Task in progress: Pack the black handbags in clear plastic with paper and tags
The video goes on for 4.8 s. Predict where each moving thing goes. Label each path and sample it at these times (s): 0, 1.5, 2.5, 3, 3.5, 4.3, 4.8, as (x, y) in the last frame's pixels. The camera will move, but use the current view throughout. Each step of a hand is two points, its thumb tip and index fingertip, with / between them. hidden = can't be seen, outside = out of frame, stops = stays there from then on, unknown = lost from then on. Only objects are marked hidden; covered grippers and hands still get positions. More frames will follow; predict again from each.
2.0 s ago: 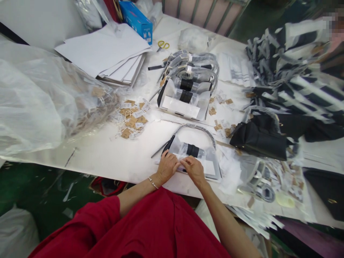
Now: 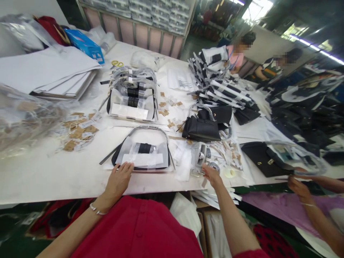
left hand: (128, 172)/(135, 165) (127, 175)/(134, 165) (129, 174)/(134, 166) (127, 173)/(134, 166) (131, 166)/(131, 167) (148, 168)/(149, 166) (146, 166)/(148, 165)

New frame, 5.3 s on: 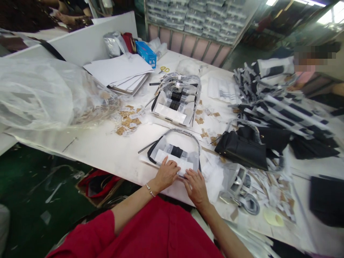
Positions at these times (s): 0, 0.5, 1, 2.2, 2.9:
left hand: (179, 174)/(180, 170) (174, 173)/(176, 165) (166, 161)/(167, 151) (151, 156)/(146, 158) (146, 159)/(150, 155)
right hand: (187, 180)/(183, 173) (178, 168)/(178, 159) (177, 172)/(180, 159) (195, 179)/(197, 180) (195, 178)/(201, 178)

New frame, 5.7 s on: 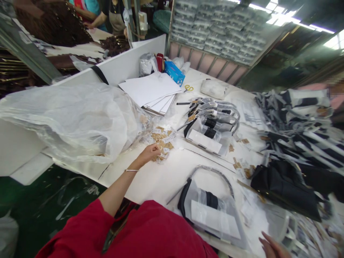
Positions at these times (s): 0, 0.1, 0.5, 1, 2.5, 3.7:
brown paper hang tag: (156, 157) (154, 164) hidden hidden hidden hidden
left hand: (161, 152)/(159, 153) (162, 151)/(161, 152) (181, 164)/(178, 164) (197, 188)/(194, 190) (196, 171)/(193, 173) (185, 167)/(185, 164)

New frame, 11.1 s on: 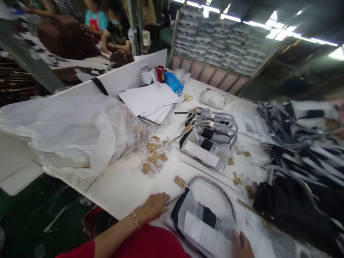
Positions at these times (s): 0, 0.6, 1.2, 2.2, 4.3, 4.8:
coiled strap in plastic wrap: hidden outside outside outside outside (199, 192)
left hand: (168, 207)/(170, 201) (173, 196)/(170, 196) (169, 196)/(165, 197) (181, 209)/(178, 205) unknown

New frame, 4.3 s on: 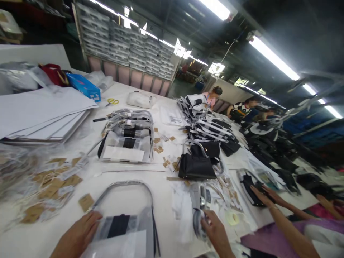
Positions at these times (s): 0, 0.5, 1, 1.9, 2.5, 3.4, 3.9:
coiled strap in plastic wrap: (201, 225) (127, 196) (122, 192) (123, 194) (120, 195) (123, 194) (125, 193)
flat metal ruler: (174, 178) (174, 178) (174, 178) (174, 178) (170, 174) (131, 186) (122, 209)
right hand: (203, 217)/(202, 211) (129, 192)/(129, 186) (126, 189)/(128, 176) (158, 177)/(158, 177) (174, 176)/(172, 178) (132, 194)/(137, 193) (124, 212)/(124, 218)

